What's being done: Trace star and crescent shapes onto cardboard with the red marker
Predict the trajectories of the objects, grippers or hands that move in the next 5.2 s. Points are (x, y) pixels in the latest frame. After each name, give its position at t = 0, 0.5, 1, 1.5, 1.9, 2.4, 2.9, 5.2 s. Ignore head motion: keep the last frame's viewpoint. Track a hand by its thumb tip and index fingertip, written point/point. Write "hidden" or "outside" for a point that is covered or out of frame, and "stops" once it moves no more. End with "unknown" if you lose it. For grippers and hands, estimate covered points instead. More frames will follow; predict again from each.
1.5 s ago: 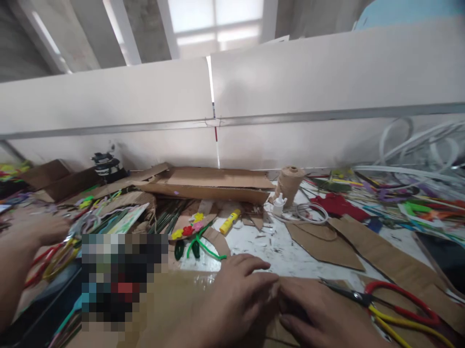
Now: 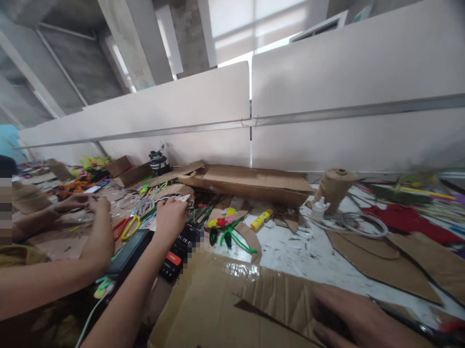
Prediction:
red and black marker: hidden (322, 286) (393, 264) (384, 288) (395, 296) (390, 291) (350, 296) hidden
left hand: (189, 209)/(187, 209) (309, 298)/(313, 313) (304, 342)/(321, 322) outside/(339, 311) outside/(342, 318) (318, 314)/(329, 294) (314, 298)/(307, 315) (216, 230)/(224, 215)
right hand: (315, 325)/(303, 315) (333, 309)/(311, 262) (408, 256)/(373, 253) (368, 272)/(343, 275) (348, 284)/(354, 292) (350, 278)/(358, 289) (415, 280)/(350, 289) unknown

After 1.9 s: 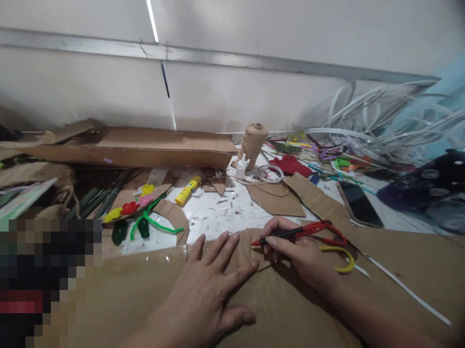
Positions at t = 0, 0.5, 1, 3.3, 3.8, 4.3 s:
red and black marker: (291, 233) (289, 232) (265, 251) hidden hidden (278, 244)
left hand: (247, 322)/(258, 263) (241, 275)/(249, 251) (237, 265)/(232, 284) (120, 228)/(134, 203) (119, 215)/(126, 197) (126, 210)/(127, 195)
right hand: (262, 237)/(265, 240) (264, 233)/(268, 237) (308, 221)/(265, 245) unknown

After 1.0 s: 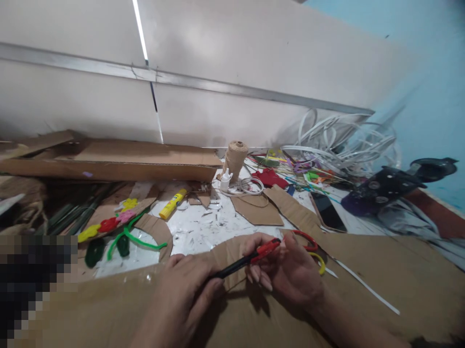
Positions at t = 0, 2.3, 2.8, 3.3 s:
red and black marker: (246, 261) hidden hidden (259, 254)
left hand: (220, 278)/(216, 299) (96, 248)/(114, 220) (96, 234)/(106, 213) (106, 227)/(108, 211)

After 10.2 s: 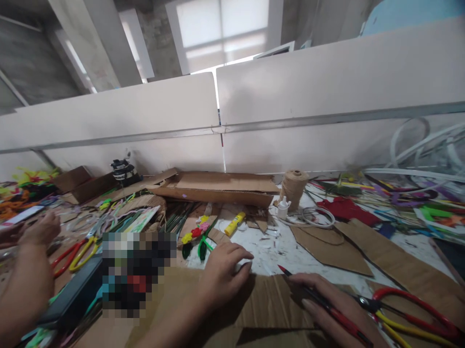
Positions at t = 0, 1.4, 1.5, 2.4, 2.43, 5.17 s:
left hand: (246, 265)/(255, 263) (269, 324)/(293, 320) (270, 325)/(292, 319) (270, 311)/(277, 309) (269, 310)/(277, 308) (171, 168)/(172, 173)

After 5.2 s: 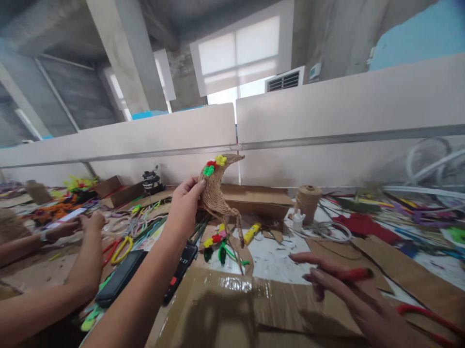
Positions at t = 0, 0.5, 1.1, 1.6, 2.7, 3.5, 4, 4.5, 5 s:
red and black marker: (345, 277) (295, 252) (305, 274) (312, 291) (318, 309) (350, 296) (342, 264) (330, 273) (323, 270)
twine crescent and star ornament: (214, 189) (233, 214) (251, 250) (262, 258) stops
left hand: (211, 180)/(209, 184) (231, 205)/(226, 207) unknown
right hand: (312, 268)/(301, 263) (266, 252)/(269, 256) (292, 284)/(304, 292) (307, 297)/(318, 311) (320, 306)/(318, 310) (318, 283)/(318, 295) (325, 242)/(319, 269) (308, 279)/(315, 281) (305, 279)/(312, 279)

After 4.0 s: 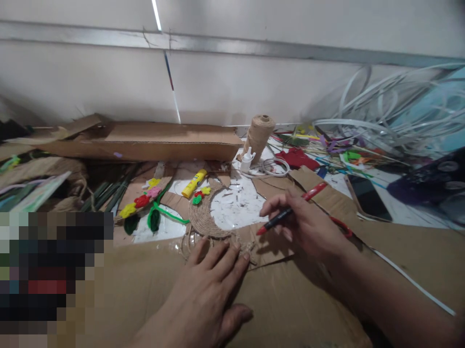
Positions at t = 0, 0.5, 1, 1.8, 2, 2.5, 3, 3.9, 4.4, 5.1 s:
red and black marker: (291, 209) (273, 216) (266, 214) (264, 213) (265, 214) (266, 214) (269, 214) (276, 215) (280, 217) (282, 220)
left hand: (247, 309)/(251, 258) (244, 313)/(250, 259) (251, 311)/(248, 260) (254, 304)/(246, 257) (255, 305)/(247, 258) (253, 290)/(248, 254) (255, 298)/(248, 255) (253, 296)/(245, 255) (254, 296)/(246, 254) (257, 283)/(249, 249)
right hand: (277, 189)/(264, 215) (251, 229)/(257, 227) (248, 229)/(255, 226) (252, 230)/(254, 228) (254, 231)/(256, 228) (252, 232)/(255, 227) (254, 231)/(258, 228) (261, 231)/(266, 228) (261, 231)/(267, 230) (264, 231)/(268, 232)

